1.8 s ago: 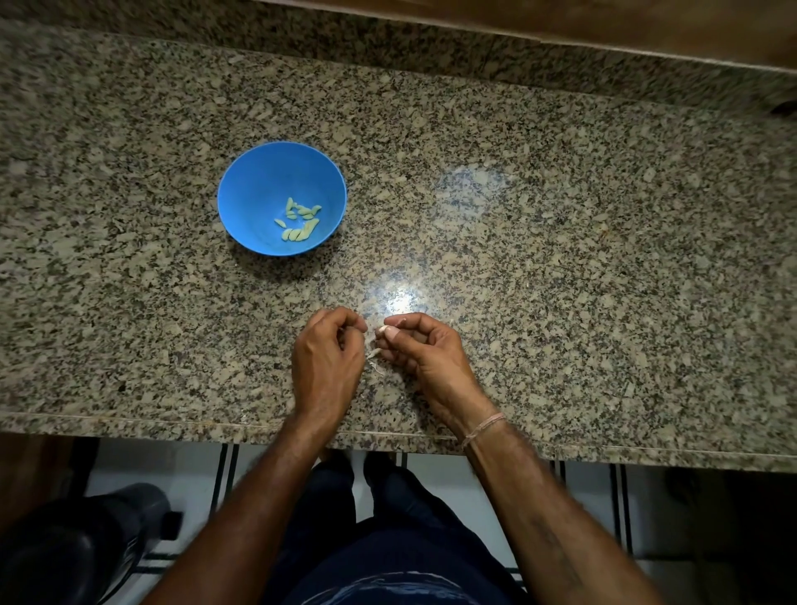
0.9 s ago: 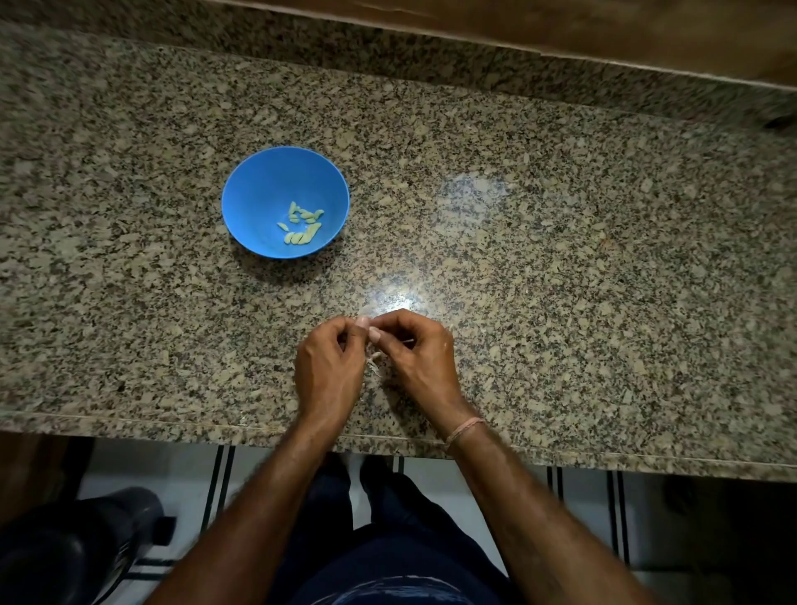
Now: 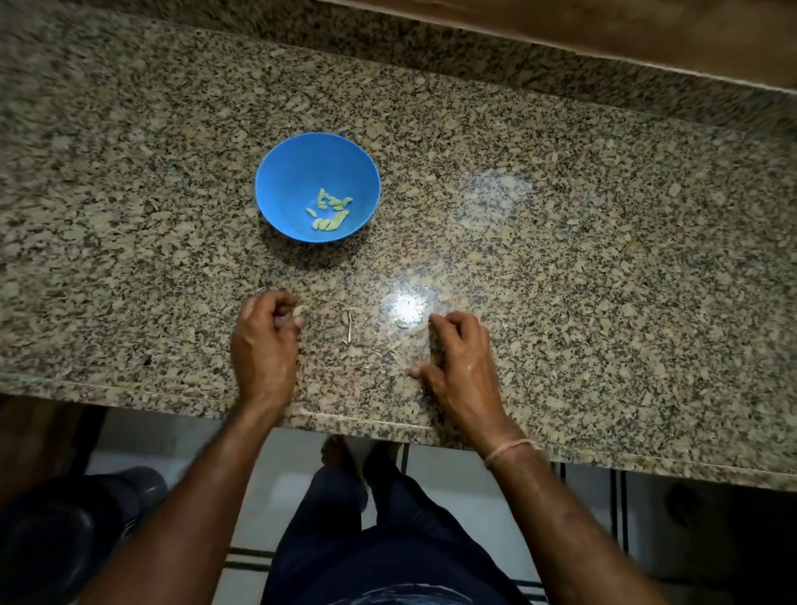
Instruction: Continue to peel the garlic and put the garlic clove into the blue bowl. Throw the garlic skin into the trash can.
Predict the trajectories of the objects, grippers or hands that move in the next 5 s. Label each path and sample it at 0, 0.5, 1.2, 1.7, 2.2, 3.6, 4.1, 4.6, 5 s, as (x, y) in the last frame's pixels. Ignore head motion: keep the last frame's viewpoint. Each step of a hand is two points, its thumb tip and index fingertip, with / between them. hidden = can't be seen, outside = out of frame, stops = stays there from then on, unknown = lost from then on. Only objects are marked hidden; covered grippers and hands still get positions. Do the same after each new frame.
bunch of papery garlic skins: (384, 354) (371, 352) (356, 374) (327, 383) (309, 405) outside (72, 569) hidden hidden
left hand: (296, 320)/(292, 302) (356, 363)/(353, 356) (344, 347)/(361, 349) (318, 352)/(332, 357) (283, 374)/(305, 380) outside (11, 598)/(47, 562) outside outside
right hand: (414, 366)/(435, 315) (378, 362)/(377, 347) (383, 360)/(377, 352) (387, 351)/(387, 350) (356, 362)/(356, 378) outside (63, 534)/(85, 532) (0, 559)/(34, 565) outside

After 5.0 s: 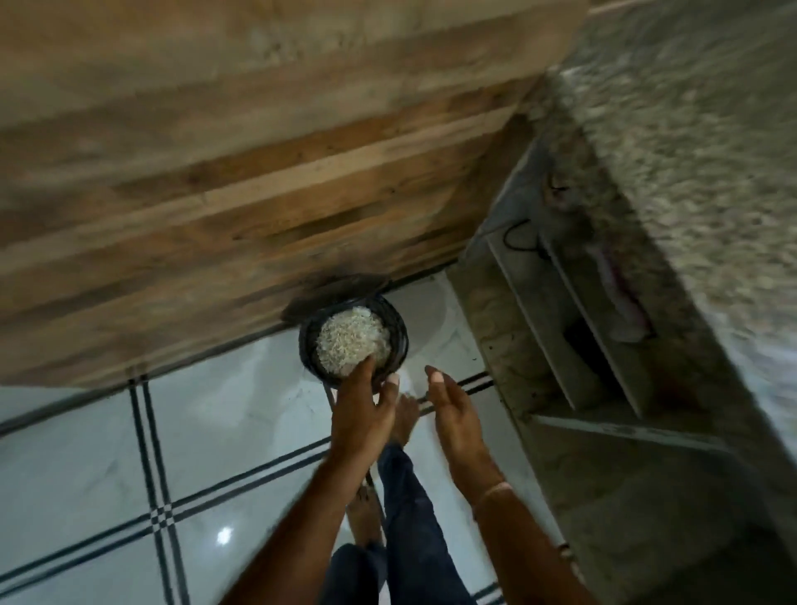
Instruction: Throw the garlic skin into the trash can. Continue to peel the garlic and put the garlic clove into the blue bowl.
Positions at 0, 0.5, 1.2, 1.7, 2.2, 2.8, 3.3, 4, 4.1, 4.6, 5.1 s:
left hand: (395, 374)/(375, 352) (796, 539)/(771, 477) outside outside outside outside outside outside outside outside outside
right hand: (434, 375)/(421, 367) outside outside outside outside outside outside outside outside outside outside

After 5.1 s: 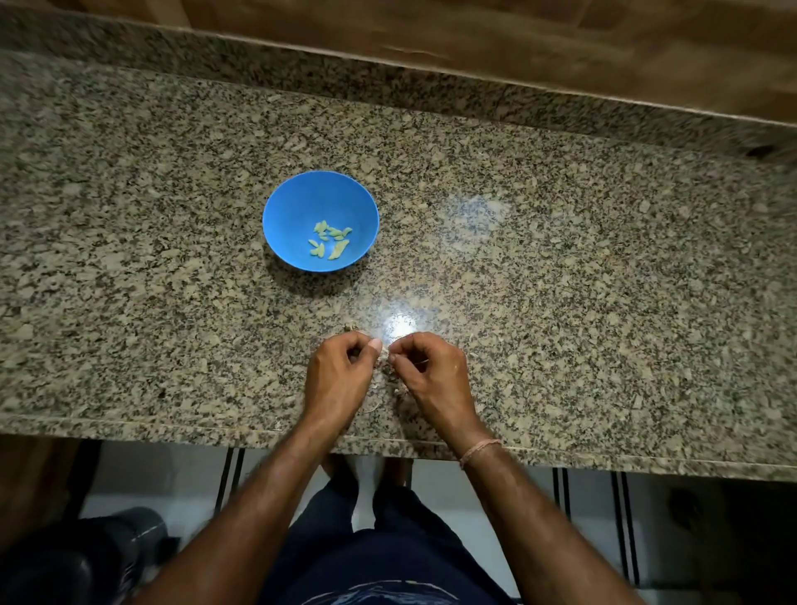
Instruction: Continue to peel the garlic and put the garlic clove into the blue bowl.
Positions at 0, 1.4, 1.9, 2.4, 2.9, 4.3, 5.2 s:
garlic clove with a thin stem: (380, 346) (381, 362) (379, 366) (375, 372) (372, 364) (373, 352) (376, 351)
left hand: (376, 338)/(377, 351) (379, 356)/(379, 364) (377, 361)/(380, 376) (367, 367)/(367, 387) (366, 359)/(365, 377) (365, 344)/(370, 363) (369, 346)/(370, 343)
right hand: (397, 356)/(392, 351) (388, 367)/(388, 360) (387, 365)/(391, 370) (380, 373)/(381, 376) (379, 364)/(378, 371) (378, 351)/(378, 358) (379, 350)/(379, 357)

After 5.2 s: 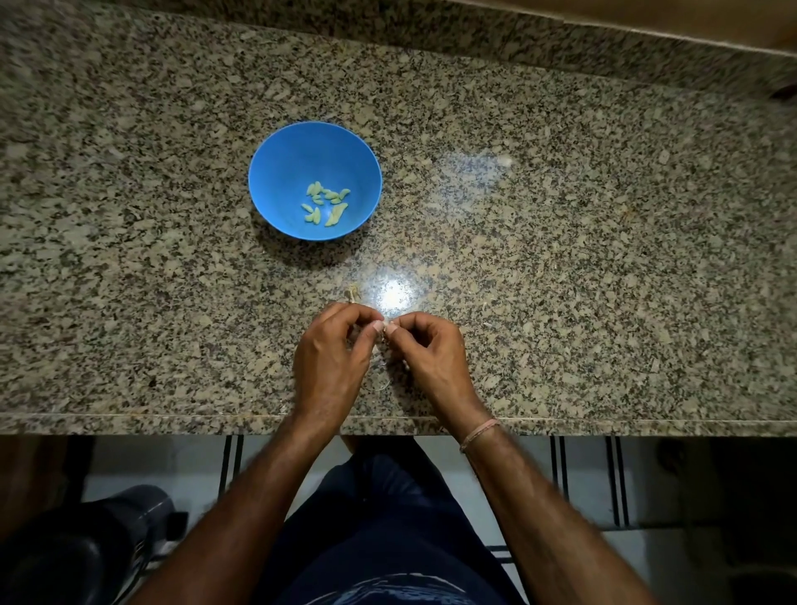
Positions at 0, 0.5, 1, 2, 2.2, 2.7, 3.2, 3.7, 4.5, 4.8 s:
garlic clove with a thin stem: (384, 326) (385, 335) (396, 335) (412, 327) (410, 328) (406, 327) (399, 327) (396, 327) (392, 329) (394, 323)
left hand: (377, 321)/(378, 318) (378, 326)/(375, 327) (384, 328)/(383, 327) (407, 325)/(405, 328) (404, 327)/(406, 332) (400, 323)/(402, 325) (394, 320)/(401, 327) (389, 327)/(394, 325) (385, 333)/(383, 318) (386, 319)/(389, 317)
right hand: (388, 325)/(388, 332) (391, 329)/(395, 343) (400, 332)/(402, 348) (409, 322)/(416, 331) (411, 324)/(419, 334) (406, 325)/(411, 336) (408, 320)/(411, 329) (400, 319)/(407, 327) (411, 319)/(410, 310) (410, 313)/(410, 305)

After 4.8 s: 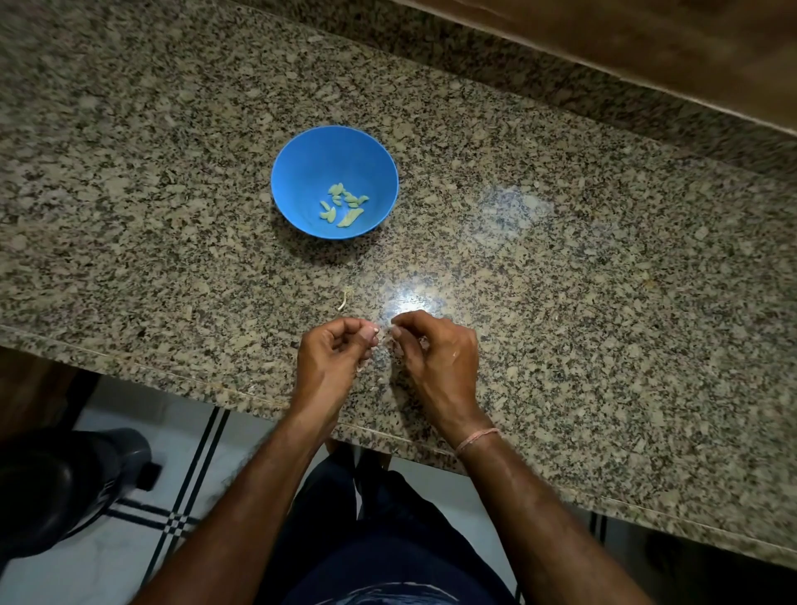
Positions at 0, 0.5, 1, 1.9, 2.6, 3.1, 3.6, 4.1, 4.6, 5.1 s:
garlic clove with a thin stem: (376, 333) (328, 322) hidden hidden hidden hidden hidden hidden hidden hidden
bunch of garlic skins and stem: hidden (367, 344) (367, 344) (367, 344) (376, 341) (374, 338) (309, 373) (309, 402) (311, 402) (323, 400)
left hand: (369, 327)/(373, 326) (324, 315)/(323, 322) (342, 354)/(333, 336) (368, 370)/(358, 366) (324, 376)/(336, 365) (318, 346)/(329, 338) (279, 356)/(304, 365) (276, 376)/(302, 383) (260, 376)/(298, 390) (274, 378)/(306, 392)
right hand: (393, 327)/(395, 320) (398, 335)/(397, 334) (441, 363)/(445, 332) (407, 361)/(443, 319) (365, 365)/(405, 305) (375, 332)/(366, 323) (403, 411)/(415, 323) (389, 348)/(406, 283) (359, 342)/(367, 283) (382, 389)/(375, 371)

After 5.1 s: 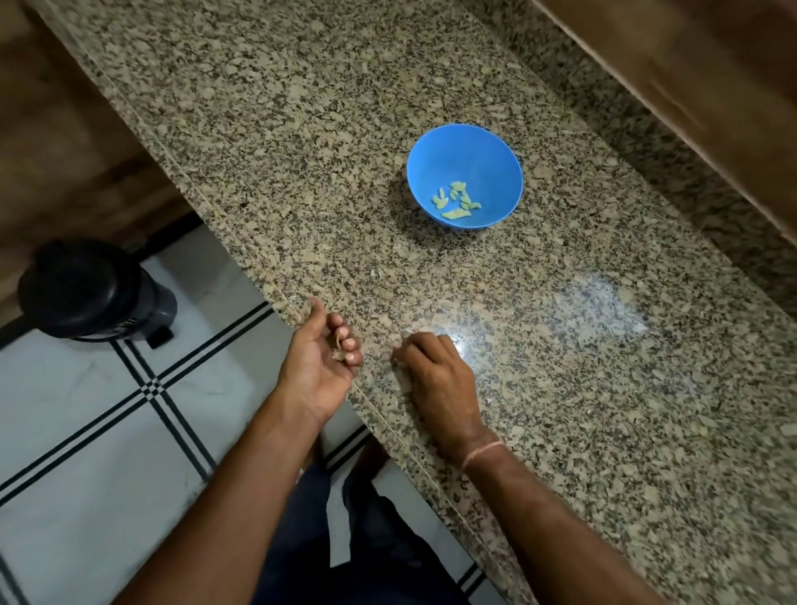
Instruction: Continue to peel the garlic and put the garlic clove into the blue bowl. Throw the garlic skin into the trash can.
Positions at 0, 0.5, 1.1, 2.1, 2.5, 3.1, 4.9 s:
bunch of garlic skins and stem: (339, 348) (387, 324) (388, 317) (319, 342) (323, 339) (254, 345) hidden
left hand: (318, 296)/(336, 322) (362, 288)/(384, 310) (364, 280)/(388, 309) (303, 295)/(318, 329) (308, 290)/(323, 325) (237, 291)/(239, 328) unknown
right hand: (394, 368)/(398, 349) (394, 336)/(386, 333) (406, 334)/(388, 312) (390, 270)/(383, 249) (397, 268)/(396, 264) (308, 320)/(302, 327) (74, 291)/(88, 297)

